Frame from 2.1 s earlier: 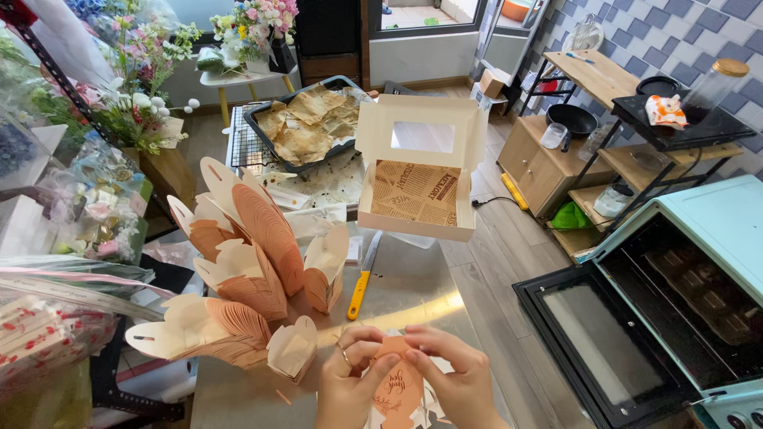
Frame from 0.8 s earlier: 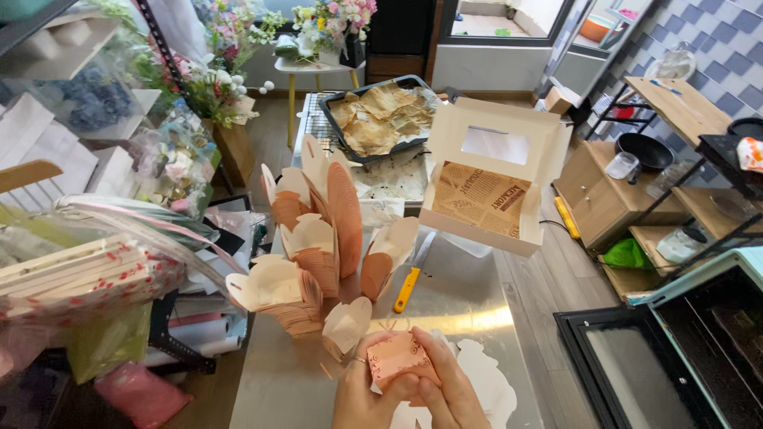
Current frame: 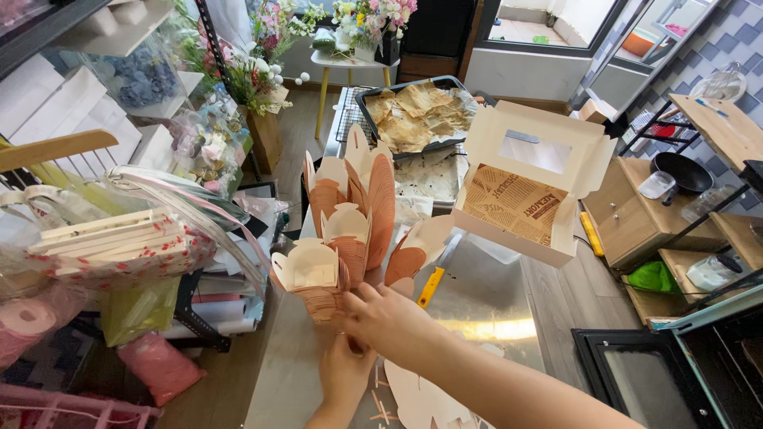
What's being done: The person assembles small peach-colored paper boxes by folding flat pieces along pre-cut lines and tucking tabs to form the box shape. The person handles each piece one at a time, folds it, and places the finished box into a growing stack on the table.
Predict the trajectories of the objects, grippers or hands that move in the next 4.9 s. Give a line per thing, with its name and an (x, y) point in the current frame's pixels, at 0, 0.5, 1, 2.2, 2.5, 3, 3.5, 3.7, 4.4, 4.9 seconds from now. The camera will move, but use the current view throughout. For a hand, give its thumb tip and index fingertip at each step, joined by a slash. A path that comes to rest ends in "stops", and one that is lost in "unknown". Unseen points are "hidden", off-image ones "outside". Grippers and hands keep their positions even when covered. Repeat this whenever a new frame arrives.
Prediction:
peach paper box: (427, 396) (427, 396) (427, 396) (472, 382) (473, 386) (489, 386) (466, 342) (446, 334) (428, 320) (442, 323)
left hand: (382, 340)/(360, 327) (371, 352)/(352, 316) (364, 350)/(344, 325) (421, 408)/(399, 374) (467, 364)/(467, 363) (462, 365)/(475, 356) (449, 351)/(454, 332) (443, 350)/(457, 347) (425, 352)/(429, 345) (449, 370)/(454, 357)
right hand: (373, 337)/(347, 322) (395, 341)/(397, 340) (403, 349)/(403, 337) (509, 374)/(509, 357) (513, 348)/(507, 324) (484, 366)/(487, 329) (487, 354)/(479, 352) (487, 348)/(483, 351) (468, 373)/(474, 362) (482, 353)/(485, 342)

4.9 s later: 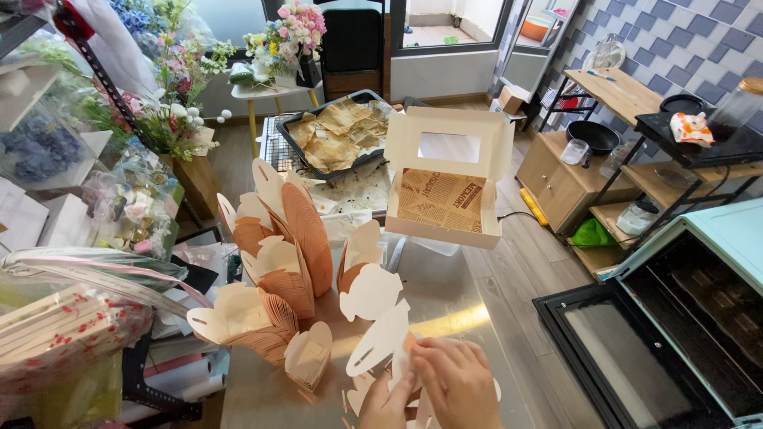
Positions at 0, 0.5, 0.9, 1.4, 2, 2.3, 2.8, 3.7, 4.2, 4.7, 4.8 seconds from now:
peach paper box: (384, 334) (412, 360) (415, 370) (414, 390) (419, 358) (431, 381) (415, 362) (428, 369) (409, 371) (424, 360) (422, 358)
left hand: (408, 376)/(413, 360) (382, 338)/(401, 332) (395, 353)/(405, 348) (390, 354)/(398, 351) (343, 338)/(377, 322) (413, 396)/(407, 368) (397, 340)/(409, 329) (420, 385)/(423, 372) (401, 342)/(414, 341) (411, 349)/(403, 333) (400, 341)/(394, 333)
right hand: (423, 353)/(424, 341) (435, 341)/(441, 327) (429, 333)/(435, 317) (405, 340)/(397, 324) (462, 347)/(452, 346) (451, 355)/(445, 338) (457, 357)/(451, 337) (472, 353)/(471, 334) (457, 370)/(452, 354) (446, 363)/(449, 331) (449, 363)/(445, 331)

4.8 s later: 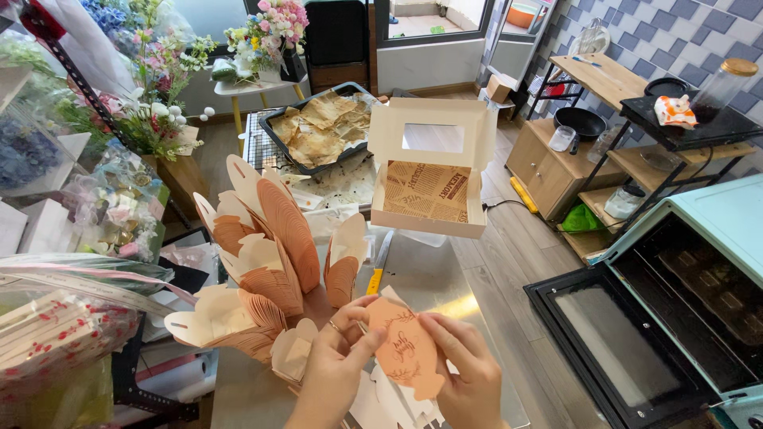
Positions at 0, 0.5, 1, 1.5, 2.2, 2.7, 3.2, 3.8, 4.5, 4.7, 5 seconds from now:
peach paper box: (404, 346) (388, 388) (386, 387) (387, 375) (357, 366) (268, 360) (284, 352) (293, 355) (310, 358) stops
peach paper box: (393, 406) (393, 406) (393, 406) (393, 406) (393, 406) (393, 406) (393, 406) (393, 406) (417, 387) (441, 381) (459, 369)
left hand: (382, 329)/(377, 322) (389, 365)/(381, 355) (384, 357)/(383, 347) (395, 371)/(375, 362) (328, 368)/(319, 359) (320, 378)/(262, 356) (311, 375)/(283, 344) (312, 379)/(288, 367) (336, 403)/(326, 406) (397, 389)/(369, 363) (431, 366)/(425, 354)
right hand: (431, 349)/(426, 318) (398, 368)/(405, 353) (398, 360)/(403, 344) (400, 350)/(384, 330) (370, 382)/(377, 309) (291, 366)/(275, 357) (318, 363)/(308, 362) (318, 371)/(315, 366) (443, 379)/(451, 333) (448, 359)/(452, 332) (453, 318)/(449, 303)

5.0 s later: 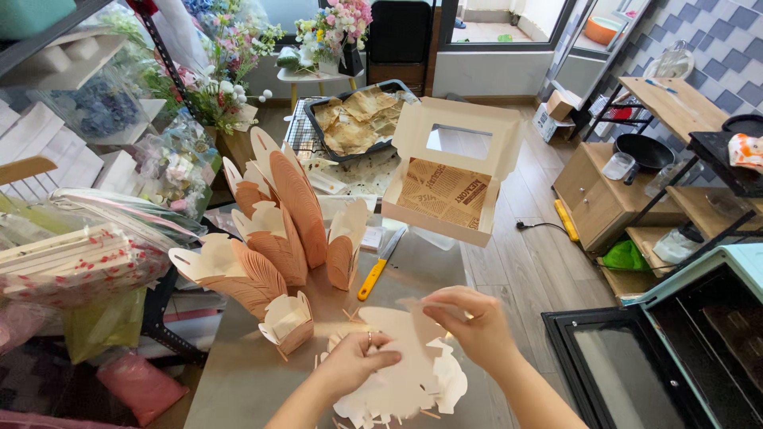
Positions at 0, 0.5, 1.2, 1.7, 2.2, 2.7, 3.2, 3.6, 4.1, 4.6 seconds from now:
peach paper box: (399, 355) (407, 367) (355, 297) (370, 313) (378, 302) (397, 322) (394, 339) (394, 346) (389, 333) (416, 350)
left hand: (402, 359)/(402, 348) (393, 335)/(403, 331) (371, 319)/(380, 318) (380, 328)/(395, 335) (393, 330)/(400, 329) (345, 317)/(382, 300) (366, 318)/(380, 313) (374, 321)/(386, 320) (332, 311)/(348, 301) (396, 359)/(388, 325)
right hand: (430, 317)/(428, 301) (417, 339)/(410, 325) (406, 319)/(403, 324) (413, 308)/(416, 293) (408, 307)/(414, 303) (411, 304)/(413, 296) (400, 292)/(406, 275) (391, 305)/(388, 281) (431, 305)/(447, 268) (433, 316)/(429, 302)

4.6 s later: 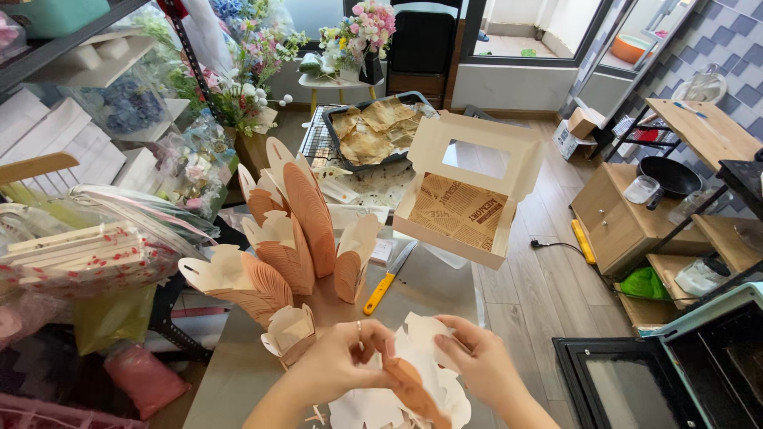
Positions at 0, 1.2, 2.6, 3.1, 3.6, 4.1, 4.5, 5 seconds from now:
peach paper box: (417, 372) (394, 361) (390, 388) (398, 382) (401, 381) (406, 380) (404, 388) (398, 378)
left hand: (395, 383)/(390, 346) (385, 335)/(390, 330) (393, 360)/(379, 352) (389, 351)/(384, 336) (385, 348)/(392, 341) (393, 339)/(405, 334) (384, 341)/(400, 349) (385, 344)/(398, 338)
right hand: (437, 339)/(433, 324) (434, 350)/(435, 341) (399, 372)/(428, 361) (409, 361)/(434, 364) (410, 351)/(435, 358) (422, 325)/(435, 332) (414, 346)/(434, 354) (425, 333)/(411, 336)

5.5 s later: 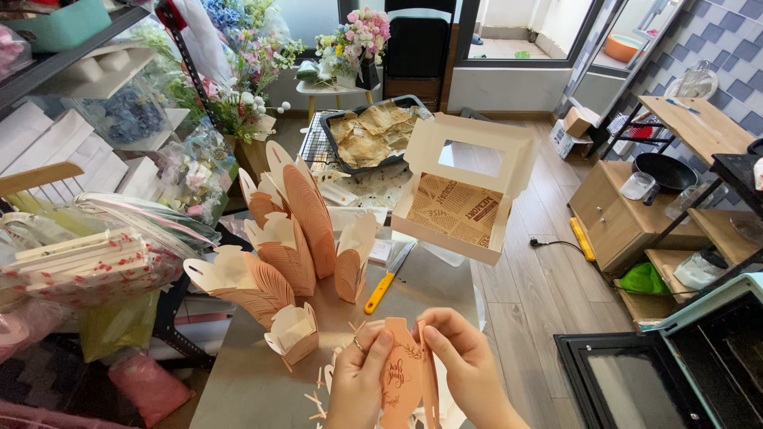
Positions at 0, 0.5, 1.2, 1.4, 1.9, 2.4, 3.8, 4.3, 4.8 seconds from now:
peach paper box: (403, 372) (410, 362) (361, 356) (340, 366) (282, 337) (295, 338) (300, 330) stops
flat die-cut paper box blank: (381, 390) (381, 390) (381, 390) (381, 390) (381, 390) (381, 390) (381, 390) (407, 369) (417, 365)
left hand: (388, 336)/(398, 330) (413, 355)/(391, 342) (351, 347)/(343, 339) (336, 354)/(326, 342) (303, 369)/(250, 332) (306, 364)/(283, 340) (305, 386)/(282, 379) outside/(374, 359) (400, 414)/(383, 349)
right hand: (430, 333)/(421, 324) (421, 342)/(417, 322) (369, 369)/(373, 315) (346, 378)/(339, 320) (297, 346)/(278, 328) (310, 348)/(310, 345) (421, 384)/(446, 337) (433, 386)/(451, 350) (435, 367)/(449, 343)

